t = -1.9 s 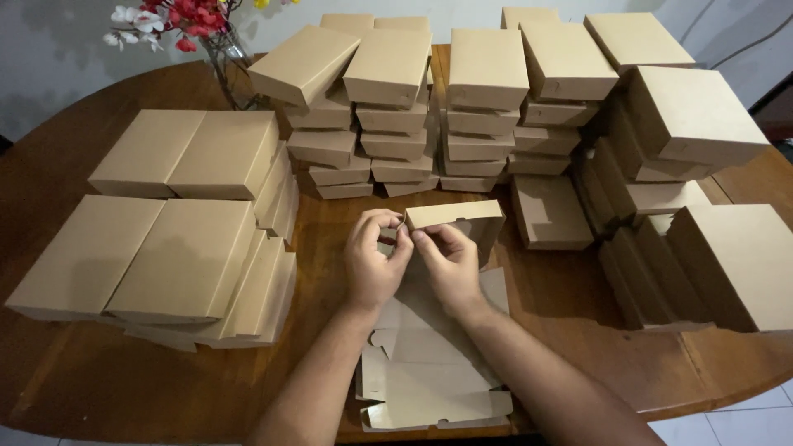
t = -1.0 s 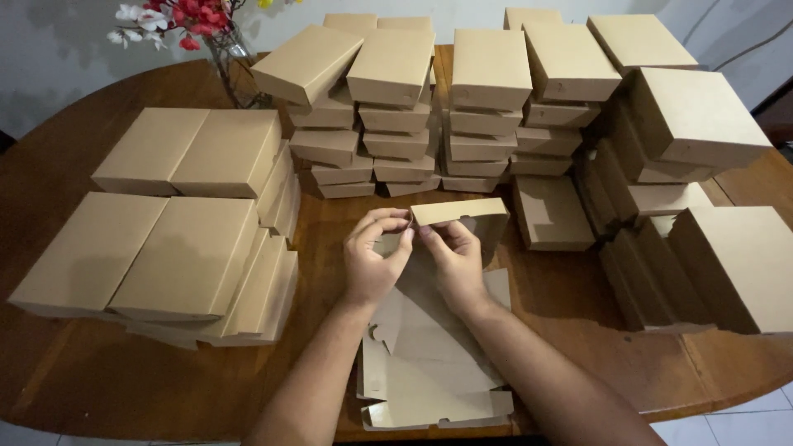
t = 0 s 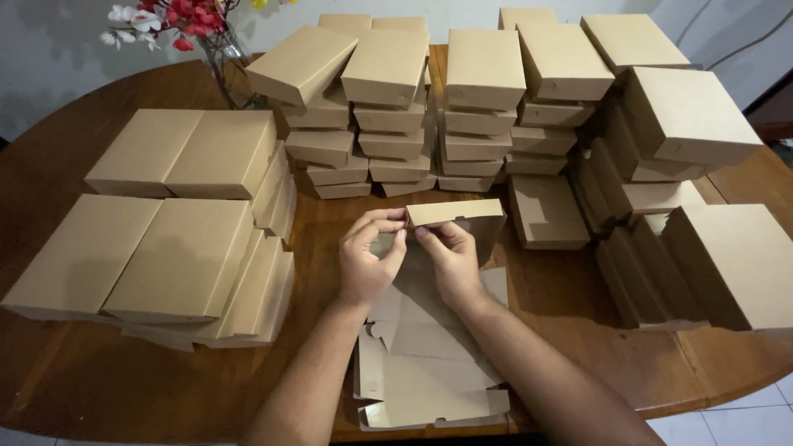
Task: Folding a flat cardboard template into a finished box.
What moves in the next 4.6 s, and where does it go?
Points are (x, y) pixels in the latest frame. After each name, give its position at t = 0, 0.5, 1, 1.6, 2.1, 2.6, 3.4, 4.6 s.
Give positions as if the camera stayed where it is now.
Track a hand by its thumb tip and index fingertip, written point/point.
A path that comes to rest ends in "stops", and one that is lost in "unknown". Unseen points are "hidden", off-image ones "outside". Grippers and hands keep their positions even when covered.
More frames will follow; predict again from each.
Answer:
left hand: (406, 230)/(404, 229) (403, 231)/(401, 227) (409, 233)/(407, 231) (410, 234)/(408, 233) (408, 230)/(406, 229) (390, 223)/(385, 223) (379, 222)/(373, 239) (381, 220)/(372, 235)
right hand: (412, 225)/(412, 223) (415, 226)/(415, 225) (417, 227)/(416, 220) (418, 223)/(431, 225) (412, 235)/(406, 223) (437, 232)/(438, 228) (458, 221)/(472, 228) (463, 217)/(476, 228)

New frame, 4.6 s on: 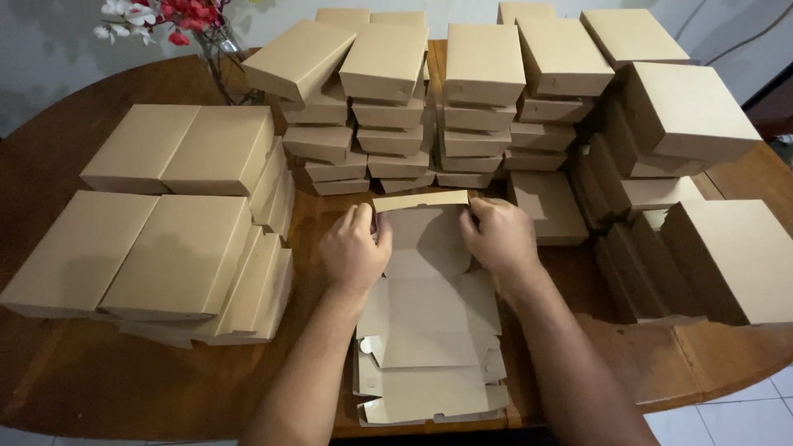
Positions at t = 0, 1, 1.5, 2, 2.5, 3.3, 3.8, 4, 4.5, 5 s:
brown cardboard box template: (426, 280) (422, 278) (419, 283) (424, 265) (414, 263) (392, 229) (439, 202) (432, 202) (417, 200) (404, 199)
left hand: (381, 216)/(372, 232) (383, 216)/(373, 228) (368, 214)/(369, 229) (375, 209)/(365, 220) (367, 220)/(353, 185) (314, 220)/(281, 195) (387, 233)/(361, 217) (375, 219)/(340, 193) (427, 256)/(361, 189) (394, 226)/(338, 180)
right hand: (463, 213)/(476, 224) (460, 213)/(472, 224) (463, 214)/(467, 224) (451, 210)/(469, 202) (461, 206)/(453, 196) (440, 316)/(432, 191) (505, 203)/(502, 182) (496, 209)/(497, 187) (439, 240)/(439, 216) (416, 268)/(411, 242)

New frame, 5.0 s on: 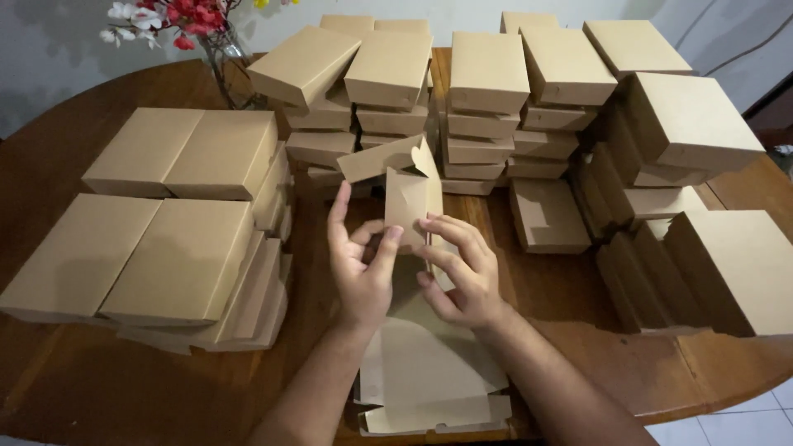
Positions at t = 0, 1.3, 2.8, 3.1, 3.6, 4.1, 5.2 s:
brown cardboard box template: (406, 204) (402, 218) (408, 212) (404, 216) (402, 217) (402, 213) (415, 223)
left hand: (397, 232)/(340, 185) (419, 231)/(415, 231) (429, 241)/(427, 243) (434, 244)/(433, 251) (435, 237)/(431, 236) (425, 239)/(419, 242) (427, 240)/(428, 241)
right hand: (418, 274)/(413, 248) (433, 236)/(445, 239) (431, 246)/(438, 187) (438, 247)/(437, 186) (438, 250)/(422, 210) (423, 267)/(422, 242) (414, 275)/(405, 268)

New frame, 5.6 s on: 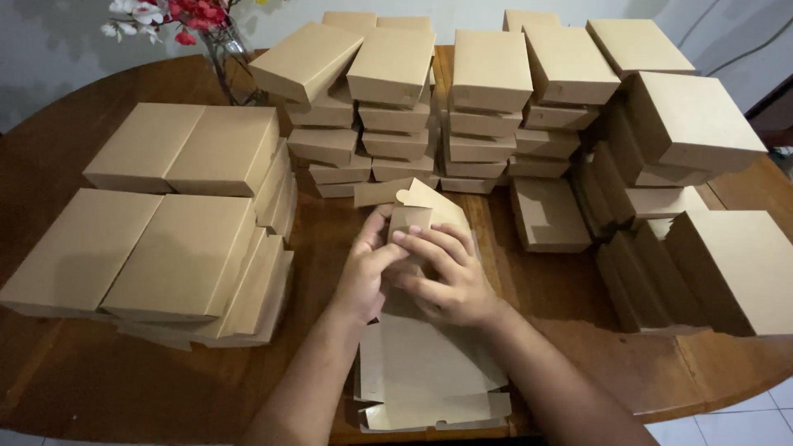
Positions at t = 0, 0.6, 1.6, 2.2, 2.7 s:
brown cardboard box template: (415, 223) (425, 230) (420, 243) stops
left hand: (412, 248)/(410, 213) (416, 235)/(421, 236) (417, 238)/(419, 233) (421, 234)/(419, 231) (419, 231)/(419, 225)
right hand: (393, 283)/(395, 283) (425, 268)/(433, 241) (434, 246)/(429, 237) (438, 251)/(430, 249) (445, 241)/(435, 214)

